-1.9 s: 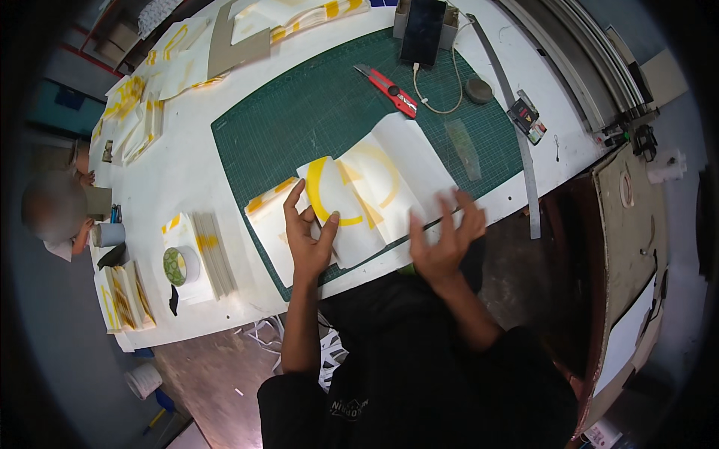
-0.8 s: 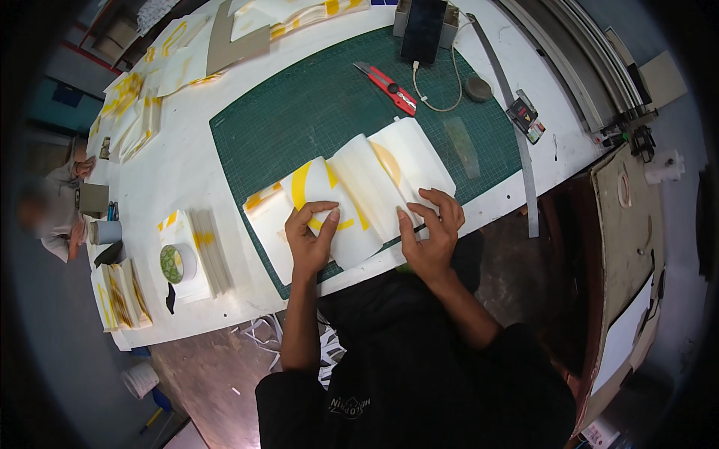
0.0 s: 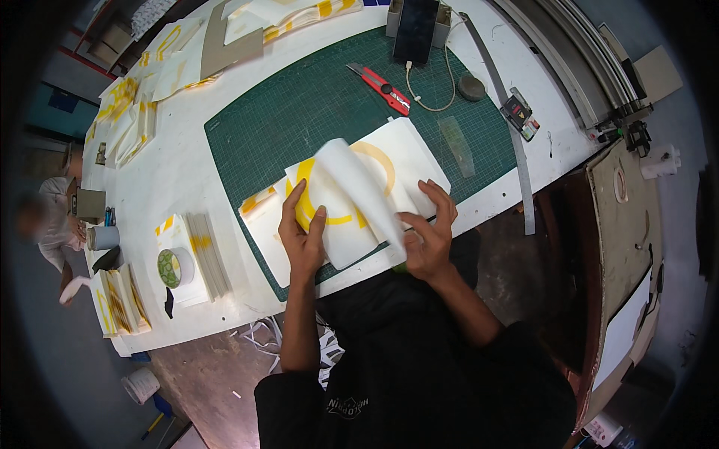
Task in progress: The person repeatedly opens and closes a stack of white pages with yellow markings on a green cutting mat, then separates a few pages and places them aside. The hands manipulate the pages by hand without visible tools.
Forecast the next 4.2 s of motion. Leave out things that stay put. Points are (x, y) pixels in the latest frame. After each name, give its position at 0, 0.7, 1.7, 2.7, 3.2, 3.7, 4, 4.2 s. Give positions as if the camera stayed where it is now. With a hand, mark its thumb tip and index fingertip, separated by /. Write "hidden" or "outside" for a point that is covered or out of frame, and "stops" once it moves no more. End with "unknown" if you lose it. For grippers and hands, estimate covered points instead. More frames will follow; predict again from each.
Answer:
left hand: (322, 209)/(303, 184) (311, 215)/(314, 202) (323, 217)/(299, 179) (317, 217)/(324, 214) (339, 215)/(334, 212) (293, 215)/(300, 206) (313, 216)/(313, 205) (328, 213)/(325, 210)
right hand: (391, 230)/(403, 206) (389, 211)/(400, 205) (412, 201)/(428, 185) (365, 257)/(369, 223) (370, 220)/(387, 201) (407, 194)/(412, 183) (382, 205)/(396, 187) (368, 218)/(396, 179)

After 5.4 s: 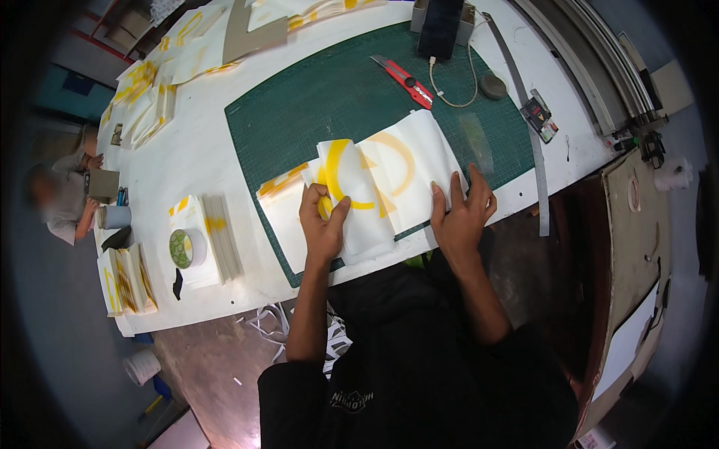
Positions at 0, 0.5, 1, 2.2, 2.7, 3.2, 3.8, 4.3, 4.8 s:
left hand: (346, 200)/(332, 197) (348, 199)/(323, 176) (347, 200)/(333, 175) (357, 202)/(353, 193) (349, 199)/(346, 196) (347, 193)/(329, 170) (347, 204)/(350, 192) (354, 200)/(340, 187) (347, 200)/(308, 161)
right hand: (436, 191)/(455, 178) (434, 198)/(447, 189) (419, 208)/(425, 194) (378, 235)/(377, 220) (377, 235)/(379, 221) (411, 201)/(438, 178) (411, 195)/(424, 191) (391, 232)/(405, 212) (441, 190)/(455, 180)

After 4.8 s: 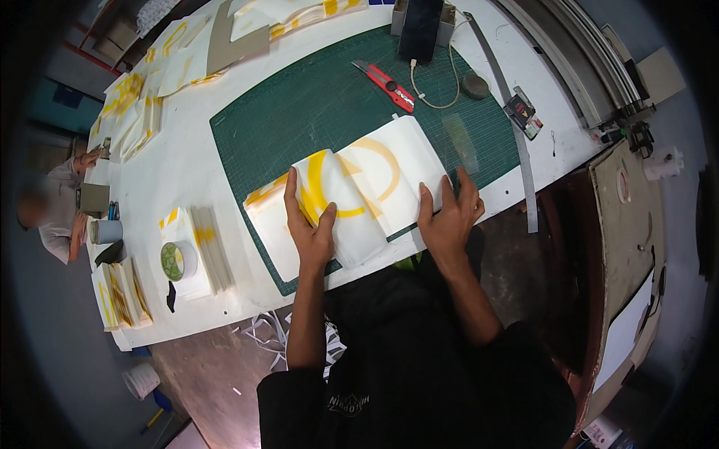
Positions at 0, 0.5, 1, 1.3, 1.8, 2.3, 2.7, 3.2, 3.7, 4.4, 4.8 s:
left hand: (332, 207)/(293, 169) (334, 210)/(298, 170) (334, 207)/(302, 171) (334, 207)/(313, 175) (326, 208)/(326, 202) (328, 203)/(320, 211) (328, 204)/(321, 210) stops
right hand: (426, 192)/(440, 181) (425, 191)/(443, 179) (424, 195)/(431, 186) (391, 207)/(400, 203) (368, 225)/(376, 215) (430, 189)/(445, 178) (427, 188)/(439, 175) (472, 91)/(483, 84) (479, 99)/(486, 98) (421, 187)/(437, 177) (416, 192)/(433, 181)

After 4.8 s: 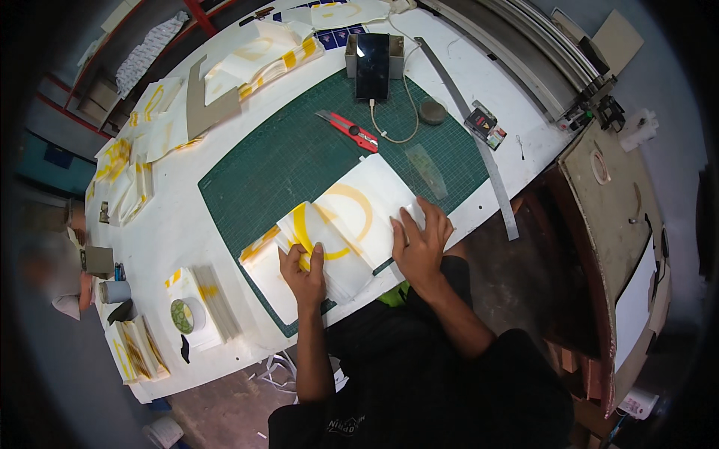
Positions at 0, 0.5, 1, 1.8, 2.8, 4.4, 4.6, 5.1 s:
left hand: (318, 247)/(311, 252) (318, 246)/(310, 252) (318, 247)/(312, 251) (319, 247)/(313, 251) (325, 249)/(316, 246) (318, 252)/(294, 238) (317, 250)/(284, 230) (321, 250)/(320, 239)
right hand: (393, 225)/(407, 212) (397, 223)/(410, 209) (404, 225)/(418, 213) (379, 244)/(393, 225) (343, 288)/(349, 279) (397, 229)/(408, 212) (386, 246)/(401, 231) (390, 245)/(382, 237)

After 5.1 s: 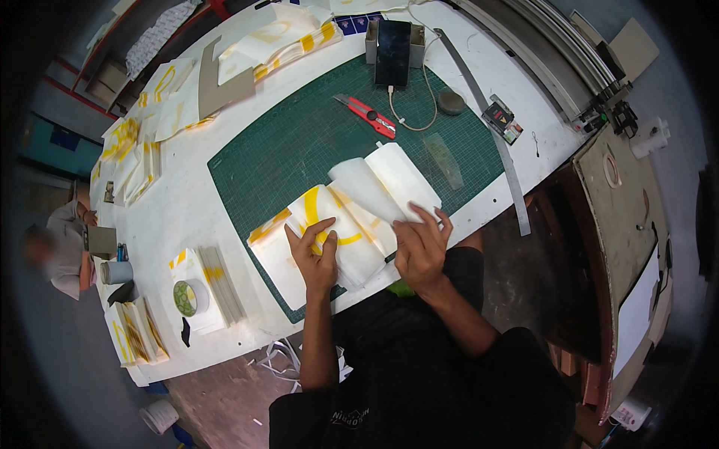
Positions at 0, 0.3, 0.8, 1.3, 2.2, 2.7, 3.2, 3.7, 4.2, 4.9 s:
left hand: (333, 235)/(332, 223) (333, 235)/(332, 221) (333, 236)/(331, 221) (330, 238)/(329, 225) (329, 235)/(296, 208) (330, 237)/(318, 221) (337, 232)/(325, 227) (331, 236)/(284, 206) (330, 236)/(284, 205) (330, 238)/(325, 227)
right hand: (404, 233)/(397, 224) (409, 226)/(410, 215) (417, 212)/(421, 204) (395, 225)/(404, 207) (403, 224)/(416, 205) (394, 221)/(407, 202) (378, 247)/(387, 229) (416, 208)/(431, 197) (402, 220)/(411, 209) (371, 246)/(375, 240)

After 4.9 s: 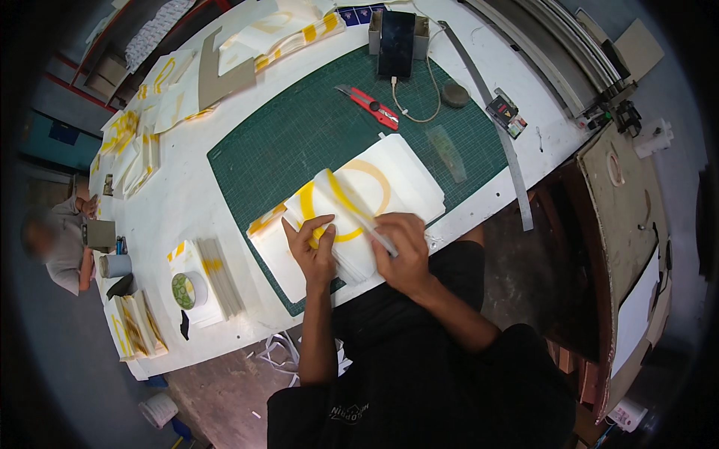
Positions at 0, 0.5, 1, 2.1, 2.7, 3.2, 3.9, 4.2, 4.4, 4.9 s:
left hand: (331, 230)/(327, 218) (334, 226)/(304, 203) (333, 226)/(284, 198) (333, 228)/(317, 202) (333, 228)/(324, 208) (338, 223)/(327, 219) (331, 225)/(324, 209) (337, 225)/(327, 212) (338, 227)/(328, 217) (334, 228)/(311, 202)
right hand: (373, 238)/(377, 232) (420, 202)/(438, 189) (420, 204)/(433, 191) (437, 191)/(442, 188) (399, 219)/(411, 208) (385, 243)/(391, 233) (393, 232)/(405, 213) (394, 222)/(407, 208) (368, 244)/(375, 232) (423, 203)/(440, 188)

